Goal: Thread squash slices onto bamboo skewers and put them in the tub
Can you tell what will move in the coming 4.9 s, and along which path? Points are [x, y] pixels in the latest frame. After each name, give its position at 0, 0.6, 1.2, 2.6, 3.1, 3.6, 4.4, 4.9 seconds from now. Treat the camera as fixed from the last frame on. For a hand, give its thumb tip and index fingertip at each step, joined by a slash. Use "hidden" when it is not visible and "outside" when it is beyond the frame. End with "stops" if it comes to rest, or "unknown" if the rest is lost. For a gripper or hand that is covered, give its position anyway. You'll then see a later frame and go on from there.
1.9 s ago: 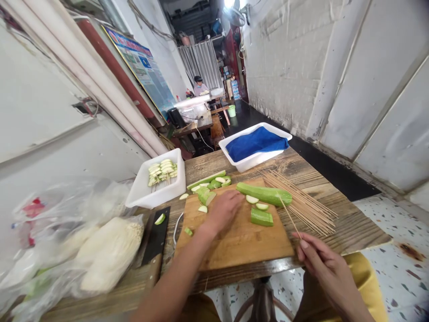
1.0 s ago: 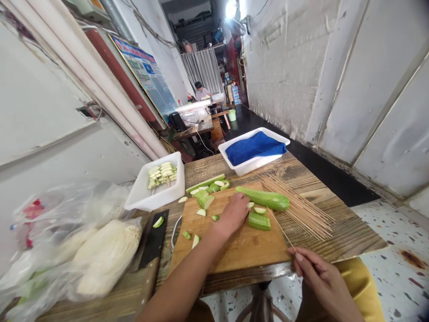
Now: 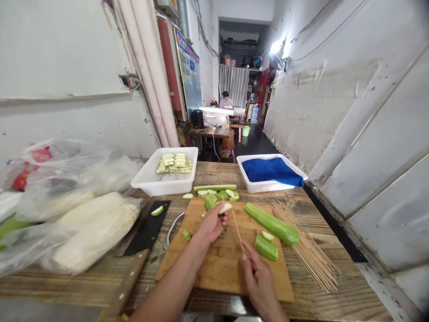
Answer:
bamboo skewer: [239, 234] [231, 232] [232, 232] [229, 237] [231, 239] [231, 241] [231, 255] [237, 251]
half-moon squash slice: [225, 207] [222, 206] [224, 206] [224, 208] [227, 210] [228, 211] [230, 215] [233, 216]
left hand: [225, 202]/[226, 207] [221, 199]/[219, 209] [223, 201]/[219, 210] [224, 204]/[225, 206] [225, 206]/[227, 208] [227, 207]/[228, 208] [231, 212]/[234, 214] [232, 210]/[234, 213]
right hand: [243, 257]/[238, 244] [235, 249]/[230, 241] [235, 247]/[231, 239] [231, 246]/[227, 239] [232, 245]/[227, 239] [231, 242]/[224, 242] [229, 230]/[222, 237] [231, 232]/[227, 237]

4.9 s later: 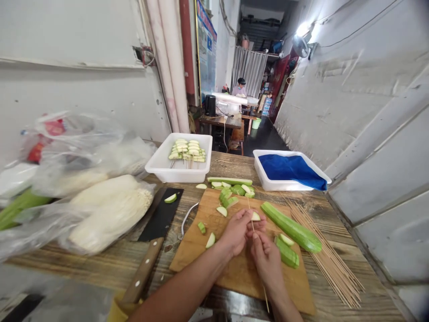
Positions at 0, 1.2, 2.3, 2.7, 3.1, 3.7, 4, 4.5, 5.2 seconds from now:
bamboo skewer: [258, 255] [311, 268] [306, 264] [306, 264] [306, 262] [291, 263] [276, 272] stops
half-moon squash slice: [255, 216] [314, 255] [307, 253] [308, 252] [308, 253] [291, 254] [275, 265] stops
half-moon squash slice: hidden hidden hidden hidden hidden [256, 208] [245, 208] [249, 213] [252, 216]
left hand: [254, 210]/[256, 213] [256, 198]/[258, 196] [253, 199]/[251, 199] [252, 206]/[252, 203] [256, 194]/[258, 193] [260, 201]/[263, 205] [247, 206]/[249, 205] [249, 209]/[251, 207] [251, 213]/[254, 209]
right hand: [253, 234]/[246, 238] [314, 268]/[300, 260] [306, 266]/[295, 257] [307, 266]/[295, 257] [307, 266]/[295, 257] [294, 272]/[282, 265] [278, 282]/[266, 277] [275, 283]/[263, 278] [279, 281]/[266, 284]

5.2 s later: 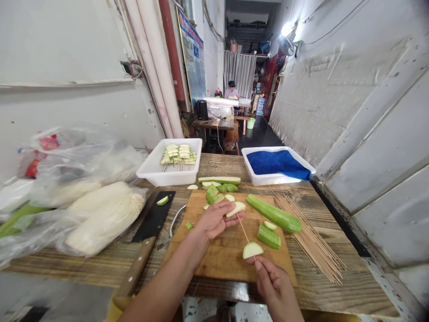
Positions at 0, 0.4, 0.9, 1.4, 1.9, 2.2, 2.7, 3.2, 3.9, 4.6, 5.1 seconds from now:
bamboo skewer: [253, 256] [255, 255] [254, 254] [255, 257] [256, 259] [255, 258] [253, 258] [254, 250] [251, 249] [269, 245] [260, 247]
half-moon squash slice: [253, 250] [254, 250] [253, 248] [254, 250] [255, 253] [254, 253] [252, 251] [254, 241] [251, 241] [270, 238] [259, 241]
half-moon squash slice: [236, 208] [240, 213] [240, 212] [240, 212] [242, 216] [242, 219] [242, 220] [249, 224] [248, 230] [267, 227] [256, 229]
left hand: [234, 205]/[238, 202] [240, 209]/[242, 208] [238, 206]/[241, 207] [238, 207]/[241, 207] [240, 210]/[244, 209] [241, 213]/[245, 212] [240, 214]/[243, 214] [244, 215]/[248, 218] [250, 223]/[254, 226] [240, 215]/[247, 209] [241, 197]/[244, 199]
right hand: [255, 262]/[247, 267] [255, 260]/[250, 265] [254, 259]/[247, 263] [255, 261]/[247, 264] [257, 263]/[249, 267] [256, 262]/[248, 268] [254, 260]/[247, 265] [254, 251]/[246, 253] [250, 252]/[241, 254] [269, 249]/[260, 250] [262, 254]/[253, 255]

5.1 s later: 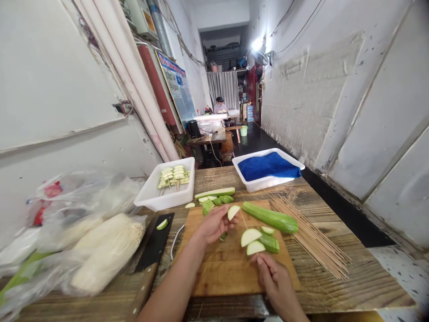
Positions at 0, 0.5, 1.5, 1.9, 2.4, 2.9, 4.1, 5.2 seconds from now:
half-moon squash slice: [251, 236] [244, 240] [244, 242] [245, 241] [246, 237] [254, 234] [251, 235] [246, 240]
half-moon squash slice: [233, 212] [228, 213] [233, 220] [235, 221] [242, 227] [250, 223] [247, 225] [241, 229]
left hand: [231, 207]/[236, 208] [228, 211]/[232, 211] [233, 215]/[235, 216] [235, 217]/[238, 217] [243, 222]/[247, 225] [227, 209]/[233, 206] [228, 213]/[230, 213] [230, 209]/[230, 209]

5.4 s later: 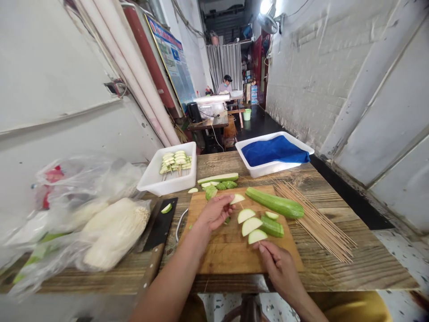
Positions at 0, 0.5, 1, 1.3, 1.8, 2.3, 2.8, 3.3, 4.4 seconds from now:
small squash slice: [237, 199] [237, 198] [238, 198] [238, 199] [240, 202] [238, 201] [240, 204] [242, 205] [239, 208]
left hand: [235, 197]/[235, 197] [234, 197]/[238, 196] [235, 197]/[238, 196] [235, 197]/[237, 197] [238, 200]/[239, 200] [236, 200]/[237, 199] [237, 203]/[239, 201] [239, 205]/[242, 202] [227, 200]/[240, 196]

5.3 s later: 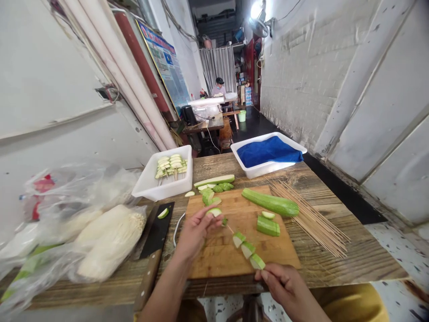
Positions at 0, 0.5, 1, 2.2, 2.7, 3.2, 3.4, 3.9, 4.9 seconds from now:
bamboo skewer: [257, 263] [281, 255] [314, 255] [266, 252] [252, 248] [252, 248] [252, 248] [251, 249] [250, 246]
half-moon squash slice: [257, 262] [279, 250] [313, 249] [264, 248] [250, 245] [250, 244] [250, 244] [250, 245] [248, 242]
half-moon squash slice: [247, 250] [271, 237] [306, 233] [257, 234] [244, 233] [244, 233] [244, 233] [244, 234] [243, 231]
half-moon squash slice: [239, 240] [263, 226] [298, 218] [251, 222] [238, 223] [238, 223] [238, 223] [238, 224] [238, 220]
small squash slice: [214, 212] [164, 213] [178, 216] stops
half-moon squash slice: [268, 215] [268, 215] [269, 214] [231, 208] [223, 207] [227, 207] [227, 208] [228, 211] [231, 206]
left hand: [213, 214]/[216, 207] [174, 207]/[173, 197] [270, 216]/[268, 218] [229, 206]/[236, 205] [222, 205]/[226, 204] [225, 205]/[229, 205] [225, 206]/[229, 205] [228, 208]/[230, 209] [230, 206]/[231, 201]
right hand: [260, 270]/[256, 284] [282, 264]/[276, 263] [313, 262]/[304, 259] [270, 261]/[263, 255] [255, 256]/[248, 249] stops

